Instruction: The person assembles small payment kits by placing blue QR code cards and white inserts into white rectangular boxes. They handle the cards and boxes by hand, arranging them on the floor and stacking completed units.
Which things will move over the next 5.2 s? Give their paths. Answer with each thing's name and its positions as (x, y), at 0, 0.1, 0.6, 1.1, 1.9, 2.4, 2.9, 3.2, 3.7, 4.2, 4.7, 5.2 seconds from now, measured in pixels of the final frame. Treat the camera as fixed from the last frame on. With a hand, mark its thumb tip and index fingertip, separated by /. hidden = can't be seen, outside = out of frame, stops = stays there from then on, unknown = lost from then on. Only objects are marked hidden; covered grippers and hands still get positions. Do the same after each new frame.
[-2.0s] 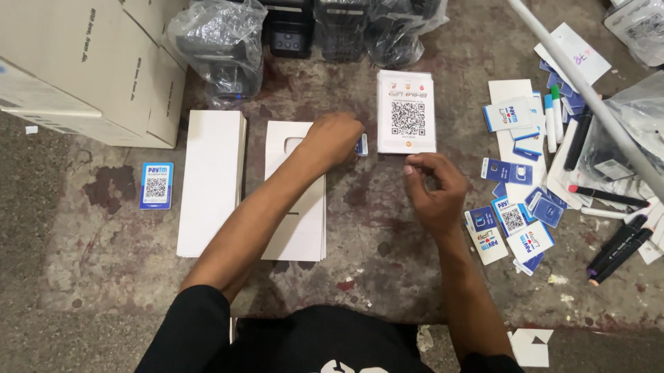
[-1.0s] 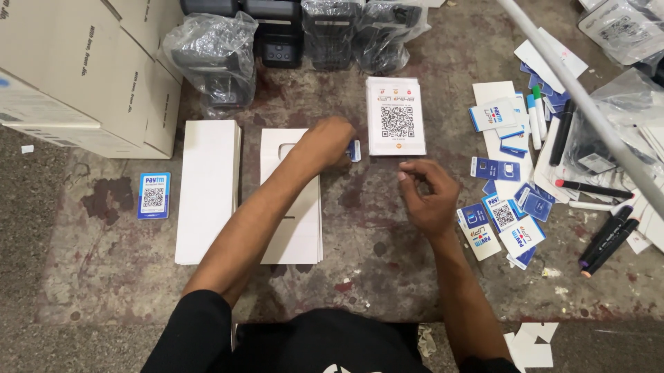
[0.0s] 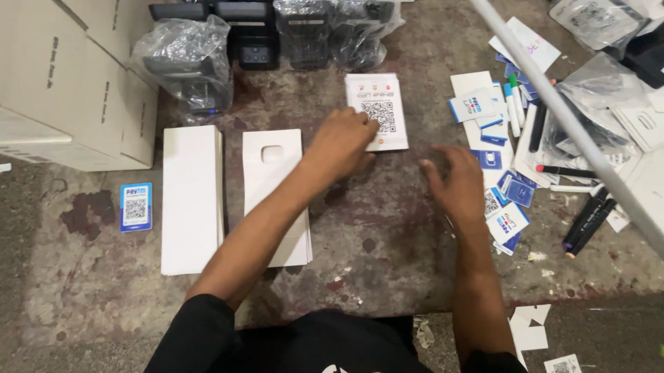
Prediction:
bunch of small blue cards: (487, 160) (487, 160) (484, 155) (465, 139) (455, 142) (430, 150) (356, 170) (351, 174) (352, 172) (344, 166) (327, 172) (328, 160)
left hand: (369, 158)/(371, 132) (396, 162)/(396, 142) (455, 156)/(468, 139) (451, 150)/(450, 139) (440, 150)/(442, 146) (416, 150)/(421, 145) (358, 173)/(358, 157) (351, 173)/(356, 159) (352, 169)/(356, 161) (344, 149)/(365, 147) (343, 154)/(361, 158) (346, 154)/(357, 151)
right hand: (427, 163)/(438, 147) (453, 163)/(470, 148) (476, 163)/(498, 147) (467, 152)/(473, 133) (502, 172)/(513, 166) (428, 154)/(427, 146) (376, 173)/(382, 152) (373, 174)/(373, 157) (380, 172)/(382, 156) (371, 163)/(372, 147) (369, 161)/(350, 143) (368, 155)/(371, 141)

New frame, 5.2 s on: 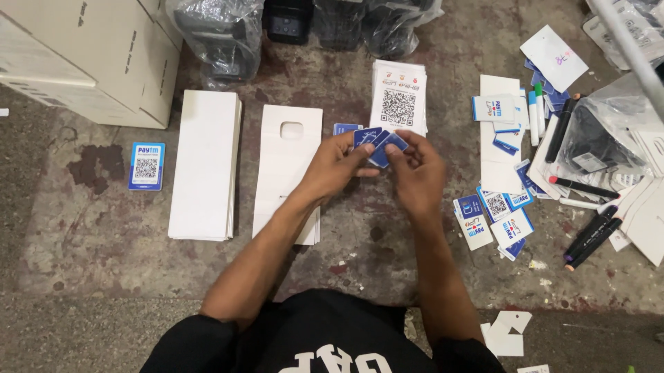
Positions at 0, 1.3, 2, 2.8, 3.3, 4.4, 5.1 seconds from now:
bunch of small blue cards: (379, 145) (380, 147) (378, 156) (373, 170) (370, 164) (353, 137) (355, 136)
left hand: (370, 145)/(381, 143) (364, 145)/(383, 138) (368, 151)/(390, 141) (366, 173)/(378, 138) (355, 163)/(355, 144) (337, 140)/(351, 124) (346, 144)/(347, 132)
right hand: (391, 149)/(395, 135) (388, 152)/(393, 135) (382, 157)/(388, 139) (387, 172)/(375, 157) (386, 173)/(377, 156) (392, 160)/(393, 151) (356, 175)/(370, 149)

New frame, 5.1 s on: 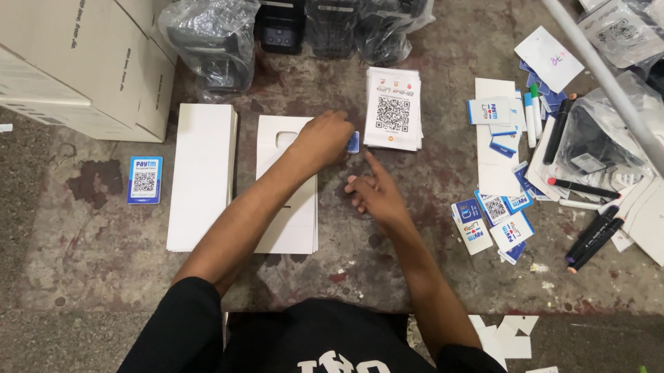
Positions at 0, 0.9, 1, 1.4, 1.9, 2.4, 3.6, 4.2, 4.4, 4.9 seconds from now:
bunch of white Paytm UPI cards: (492, 111) (492, 111) (492, 111) (492, 111) (492, 111) (492, 111) (492, 111) (490, 110) (495, 114) (516, 122)
left hand: (343, 150)/(344, 138) (343, 150)/(344, 139) (343, 149)/(344, 138) (342, 149)/(345, 138) (343, 150)/(345, 138) (345, 135)/(350, 124) (467, 213)/(469, 180) (465, 194)/(465, 162) (460, 191)/(457, 162) (474, 160)/(461, 117)
right hand: (354, 181)/(367, 154) (349, 179)/(360, 151) (349, 180)/(361, 152) (350, 178)/(362, 153) (349, 179)/(362, 153) (358, 186)/(362, 163) (518, 183)/(529, 178) (482, 113)/(518, 114) (492, 115)/(522, 108) (511, 125)/(533, 107)

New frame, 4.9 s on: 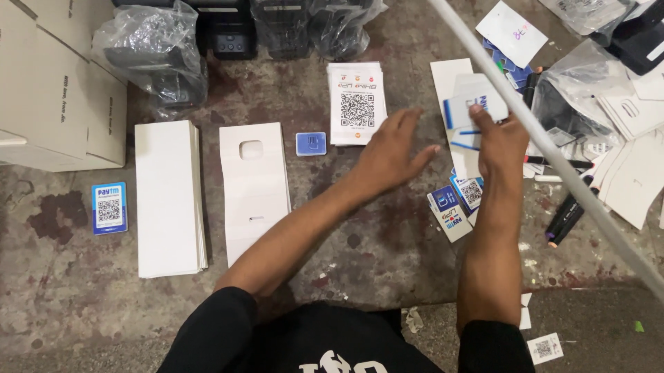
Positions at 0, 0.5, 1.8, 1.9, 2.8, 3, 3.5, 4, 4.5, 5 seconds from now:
bunch of white Paytm UPI cards: (473, 107) (422, 139) (376, 136) (374, 137) (363, 143) (357, 148) (356, 171) (347, 178) (345, 182) (342, 180)
left hand: (436, 150)/(418, 107) (406, 127)/(425, 129) (361, 138)/(366, 137) (358, 141)/(360, 139) (367, 154)/(364, 146) (372, 155)/(349, 142) (347, 180)/(355, 153) (341, 185)/(345, 157) (338, 192)/(345, 159) (329, 183)/(340, 162)
right hand: (472, 108)/(492, 87) (432, 138)/(434, 118) (403, 143)/(410, 132) (401, 142)/(411, 133) (377, 147)/(376, 128) (363, 152)/(363, 133) (359, 174)/(368, 152) (353, 182)/(360, 162) (352, 183)/(353, 171) (353, 181)/(354, 166)

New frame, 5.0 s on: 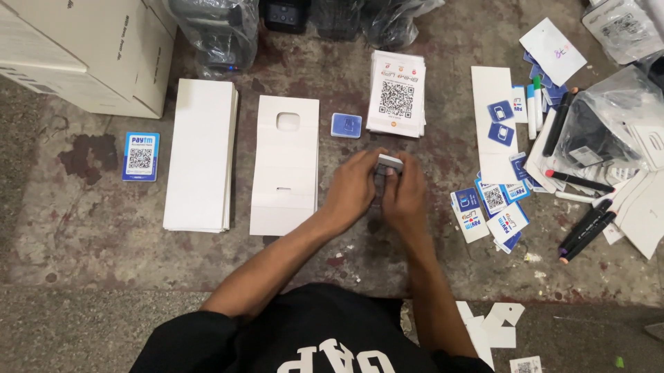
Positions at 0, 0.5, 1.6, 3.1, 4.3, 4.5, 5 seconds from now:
bunch of white Paytm UPI cards: (389, 163) (388, 151) (129, 143) (138, 144) (135, 155) stops
left hand: (369, 166)/(383, 148) (382, 180)/(376, 136) (128, 161)/(91, 156) (129, 166)/(66, 141) (500, 125)/(505, 113) (508, 117)/(512, 95) (498, 128)/(505, 110)
right hand: (394, 168)/(397, 153) (393, 156)/(395, 139) (277, 156)/(274, 148) (161, 175)/(155, 165) (519, 130)/(536, 127) (506, 130)/(529, 130) (499, 137)/(517, 131)

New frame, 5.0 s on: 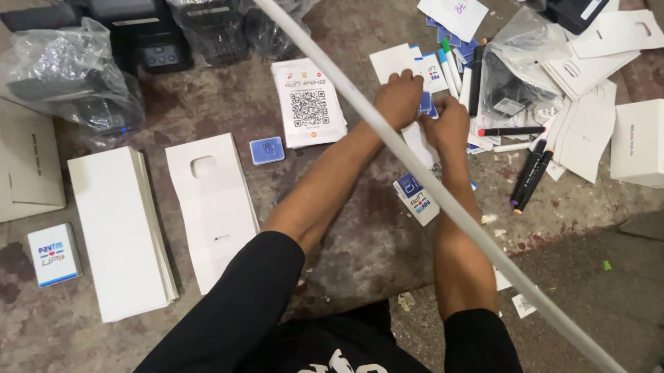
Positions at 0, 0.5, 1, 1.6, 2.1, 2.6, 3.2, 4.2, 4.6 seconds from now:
pair of small blue cards: (426, 104) (425, 106) (422, 115) (412, 98) (400, 109) (392, 109) (286, 113) (275, 140) (276, 142)
long white cardboard strip: (412, 120) (412, 123) (404, 123) (384, 135) stops
left hand: (415, 109)/(416, 89) (418, 113)/(420, 90) (409, 122)/(411, 106) (405, 111)/(404, 93) (385, 124)/(383, 117) (369, 123)/(373, 114) (268, 150)/(254, 121) (248, 170)/(246, 133) (248, 170)/(247, 135)
right hand: (420, 116)/(435, 104) (432, 117)/(436, 109) (433, 118)/(434, 111) (416, 123)/(415, 112) (399, 126)/(402, 120) (391, 128)/(394, 113) (270, 146)/(274, 121) (266, 170)/(258, 145) (269, 170)/(264, 145)

